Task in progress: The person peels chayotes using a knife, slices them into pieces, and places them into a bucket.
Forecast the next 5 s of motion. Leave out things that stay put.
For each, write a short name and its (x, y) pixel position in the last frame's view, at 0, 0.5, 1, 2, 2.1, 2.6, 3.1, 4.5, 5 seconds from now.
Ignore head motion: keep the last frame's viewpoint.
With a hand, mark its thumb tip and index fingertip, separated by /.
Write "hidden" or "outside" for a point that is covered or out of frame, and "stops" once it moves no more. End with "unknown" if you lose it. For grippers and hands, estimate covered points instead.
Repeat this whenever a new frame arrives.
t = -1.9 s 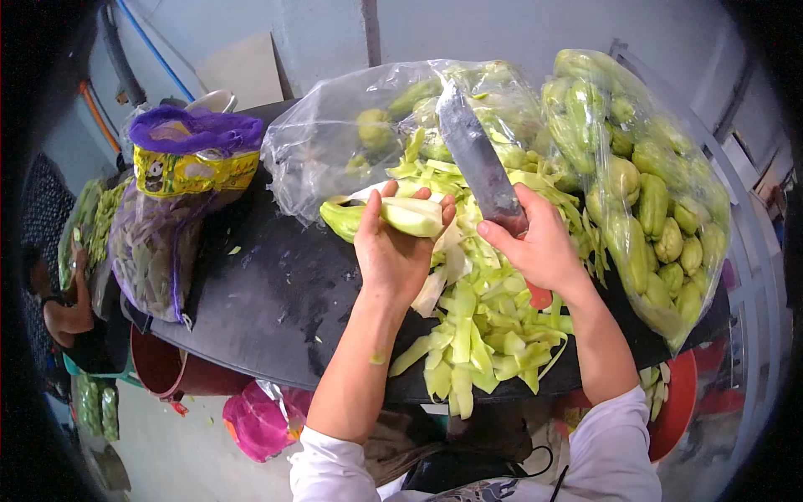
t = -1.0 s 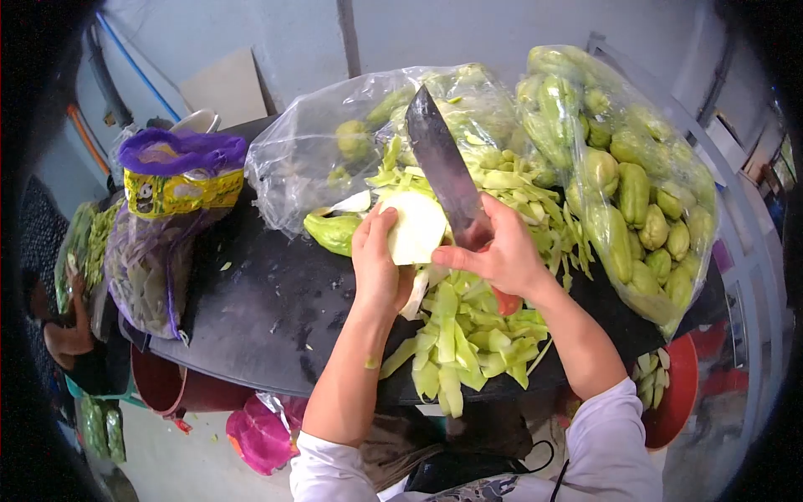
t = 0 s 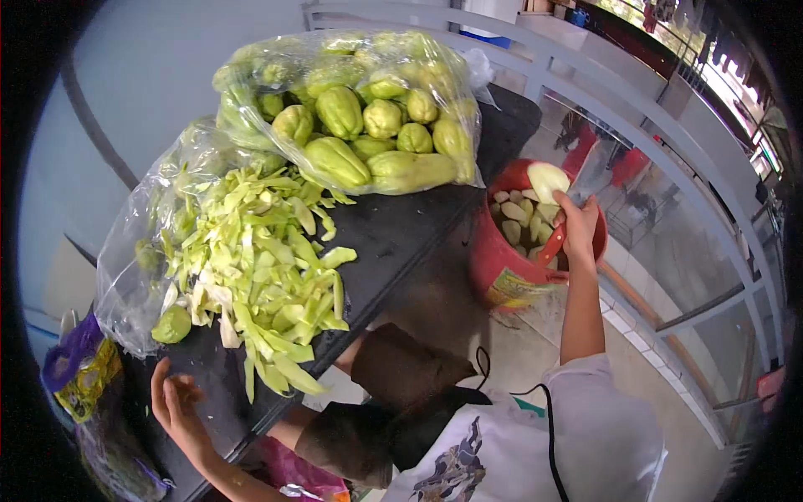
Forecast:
large knife with red handle: (561, 227) (579, 236) (546, 187) (155, 207) (157, 213) (176, 224) (165, 297) (179, 283) (185, 275)
green chayote: (172, 325) (172, 325) (172, 325) (141, 287) (156, 280) (179, 285) (173, 296) (181, 292) (184, 293)
left hand: (167, 379)/(166, 359) (207, 492)/(192, 477) (163, 410)/(160, 392) (118, 299)/(125, 289) (124, 288)/(139, 281) (151, 295)/(164, 286) (141, 313)/(149, 293) (146, 303)/(158, 280) (147, 305)/(159, 279)
right hand: (559, 192)/(567, 187) (575, 219)/(576, 221) (538, 176)/(539, 176) (185, 235)/(175, 212) (184, 232)/(178, 216) (198, 241)/(192, 221) (185, 271)/(182, 261) (196, 262)/(201, 252) (204, 256)/(211, 246)

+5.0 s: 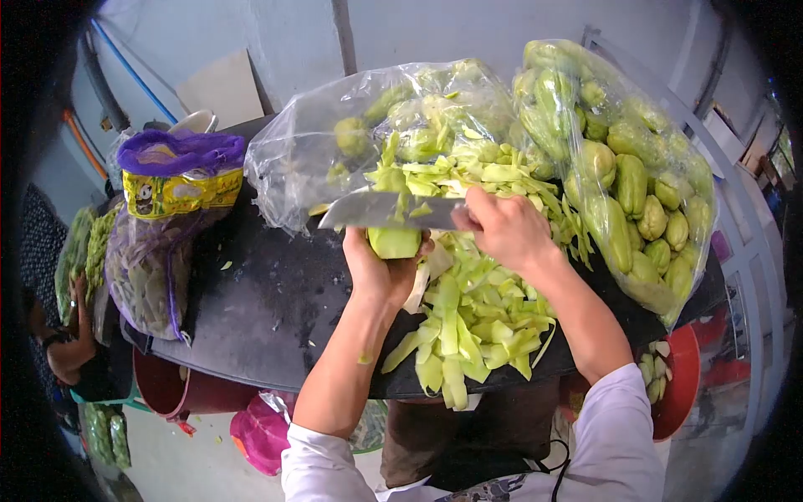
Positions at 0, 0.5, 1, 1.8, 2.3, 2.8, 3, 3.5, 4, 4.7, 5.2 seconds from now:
large knife with red handle: (424, 212) (413, 244) (417, 243) (405, 246) (426, 230) (446, 206) (445, 200) (459, 190) (472, 174) (487, 156) (464, 183)
green chayote: (394, 218) (401, 212) (395, 214) (394, 211) (403, 222) (411, 235) (407, 236) (409, 232) (408, 221) (351, 203) (357, 214)
left hand: (358, 205)/(392, 192) (364, 205)/(403, 196) (362, 204)/(397, 195) (359, 203)/(394, 191) (362, 214)/(401, 203) (372, 212)/(417, 203) (367, 214)/(412, 204) (380, 214)/(417, 206) (370, 212)/(422, 203) (321, 192)/(355, 179) (330, 191)/(369, 177)
right hand: (463, 214)/(482, 214) (459, 228)/(470, 229) (454, 233)/(476, 231) (445, 235)/(469, 235) (474, 223)/(482, 224) (487, 216)/(495, 211) (482, 215)/(490, 207) (488, 204)/(497, 199) (505, 198)/(508, 191) (518, 189)/(529, 181) (499, 206)/(514, 203)

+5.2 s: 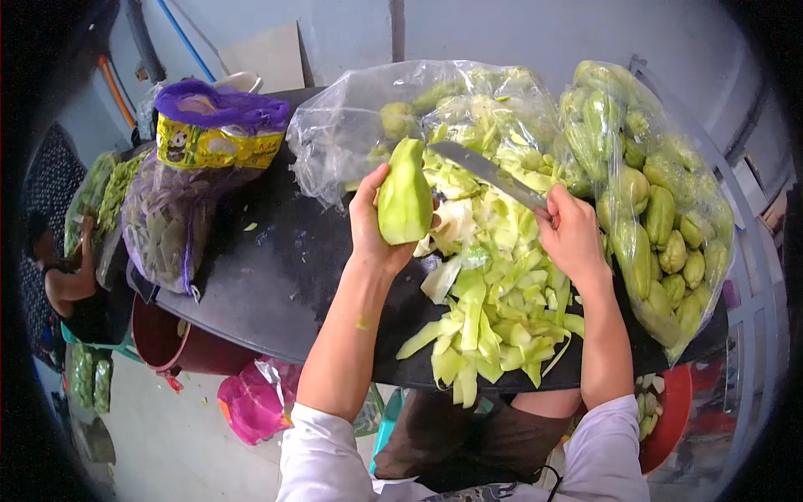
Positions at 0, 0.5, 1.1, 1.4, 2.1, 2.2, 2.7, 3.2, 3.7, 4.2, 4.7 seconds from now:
large knife with red handle: (511, 184) (516, 162) (514, 166) (520, 162) (513, 160) (515, 161) (527, 157) (546, 153) (549, 160) (531, 155) (429, 249)
green chayote: (404, 195) (414, 197) (412, 196) (410, 197) (408, 197) (409, 197) (407, 198) (400, 195) (399, 195) (402, 197) (424, 210)
left hand: (382, 167)/(421, 161) (392, 171)/(423, 175) (392, 174)/(424, 171) (388, 172)/(423, 167) (387, 171)/(421, 166) (389, 174)/(422, 169) (388, 174)/(420, 167) (375, 173)/(402, 165) (375, 176)/(405, 167) (380, 176)/(410, 167) (394, 188)/(431, 191)
right hand: (539, 213)/(555, 212) (527, 194)/(551, 201) (530, 199)/(553, 211) (536, 195)/(560, 203) (527, 195)/(553, 206) (528, 195)/(555, 205) (543, 195)/(549, 182) (543, 182)/(555, 193) (547, 190)/(565, 201) (548, 192)/(563, 201) (466, 239)/(485, 238)

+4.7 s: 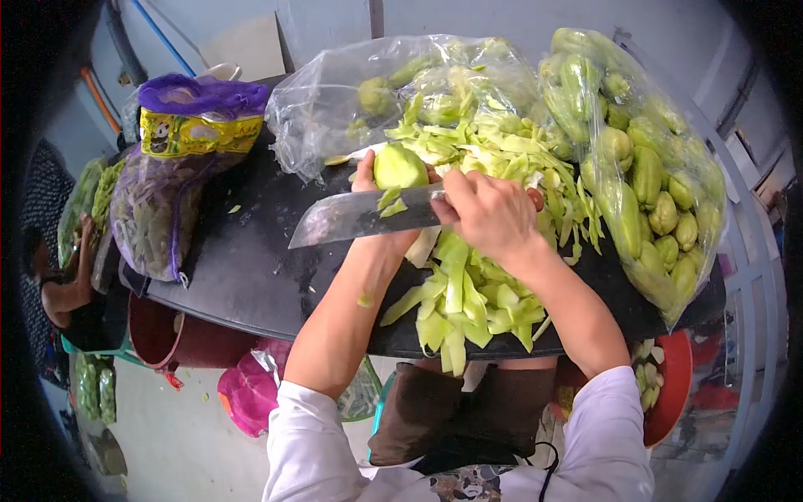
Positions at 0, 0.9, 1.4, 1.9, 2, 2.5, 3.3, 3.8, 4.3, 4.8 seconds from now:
large knife with red handle: (404, 208) (432, 188) (423, 205) (461, 171) (456, 176) (458, 172) (457, 182) (429, 205) (457, 188) (455, 186)
green chayote: (399, 172) (402, 169) (428, 176) (432, 189) (437, 190) (440, 188) (405, 174) (415, 175) (416, 181) (429, 187)
left hand: (367, 152)/(404, 152) (365, 151)/(402, 149) (394, 154)/(430, 152) (401, 151)/(438, 149) (407, 153)/(443, 152) (411, 157)/(447, 157) (375, 149)/(409, 144) (383, 153)/(427, 153) (381, 149)/(423, 142) (395, 155)/(435, 150)
right hand: (441, 196)/(460, 193) (468, 182)/(485, 179) (472, 195)/(486, 195) (491, 182)/(504, 178) (489, 186)/(504, 182) (493, 184)/(508, 179) (494, 188)/(506, 182) (471, 197)/(491, 197) (490, 192)/(508, 187) (492, 188)/(507, 184)

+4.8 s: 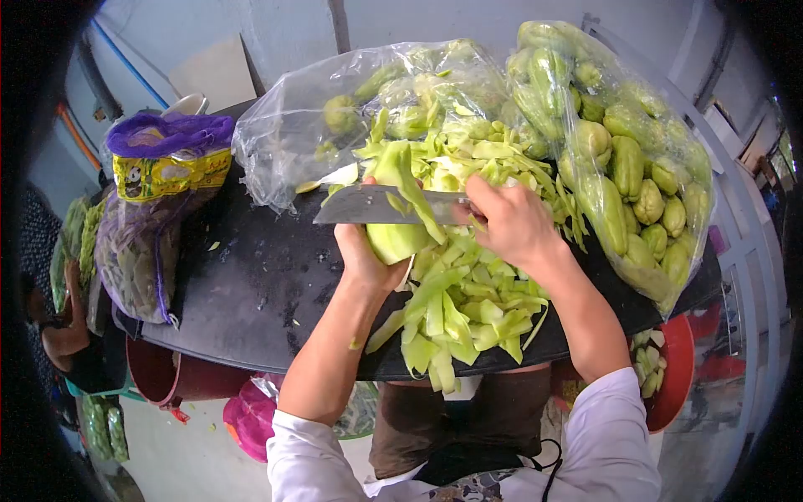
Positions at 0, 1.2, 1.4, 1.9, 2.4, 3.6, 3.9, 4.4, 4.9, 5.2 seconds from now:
large knife with red handle: (424, 207) (474, 155) (438, 190) (400, 231) (423, 213) (436, 187) (431, 205) (446, 179) (469, 159) (407, 230)
green chayote: (395, 213) (389, 202) (373, 203) (384, 203) (377, 203) (399, 219) (391, 209) (405, 218) (389, 199) (376, 194)
left hand: (357, 185)/(398, 172) (354, 178)/(397, 159) (333, 180)/(371, 167) (348, 185)/(393, 179) (340, 179)/(386, 168) (362, 185)/(403, 169) (354, 183)/(393, 166) (368, 184)/(416, 180) (356, 178)/(396, 161) (344, 179)/(383, 165)
right hand: (462, 205)/(478, 199) (511, 182)/(511, 171) (479, 199)/(486, 191) (438, 216)/(459, 210) (458, 212)/(475, 204) (472, 201)/(485, 195) (478, 212)/(479, 202) (474, 188)/(490, 186) (506, 181)/(507, 174) (443, 221)/(464, 214)

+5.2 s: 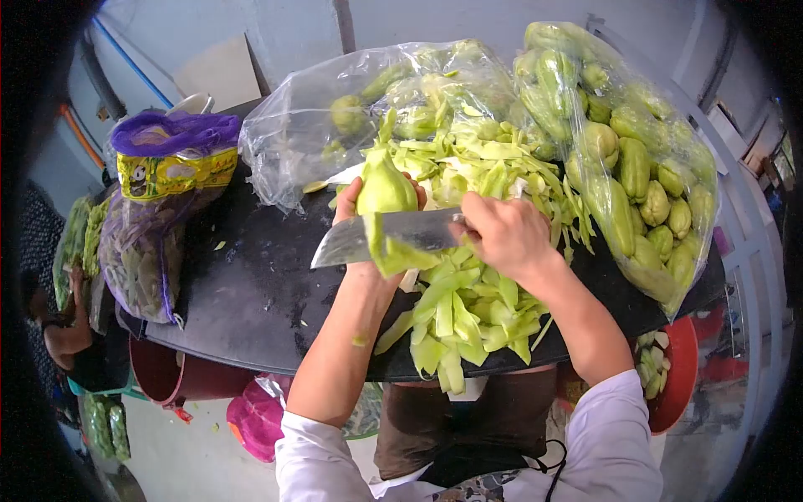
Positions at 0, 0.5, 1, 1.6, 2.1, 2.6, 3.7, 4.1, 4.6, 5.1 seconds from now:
large knife with red handle: (418, 231) (426, 223) (434, 216) (450, 191) (478, 160) (492, 145) (431, 216) (438, 203) (455, 188) (477, 167)
green chayote: (386, 195) (391, 197) (401, 199) (406, 211) (411, 205) (387, 200) (402, 202) (414, 211) (407, 210) (419, 215)
left hand: (354, 179)/(393, 166) (359, 184)/(398, 171) (366, 181)/(403, 169) (371, 183)/(407, 168) (377, 181)/(417, 171) (356, 180)/(381, 169) (362, 178)/(397, 170) (383, 185)/(414, 176) (379, 181)/(414, 176) (395, 182)/(429, 181)
right hand: (454, 222)/(475, 215) (460, 216)/(478, 210) (467, 214)/(487, 207) (493, 207)/(494, 196) (516, 186)/(517, 175) (533, 170)/(536, 167) (470, 214)/(489, 206) (475, 206)/(494, 199) (499, 198)/(506, 189) (513, 183)/(518, 179)

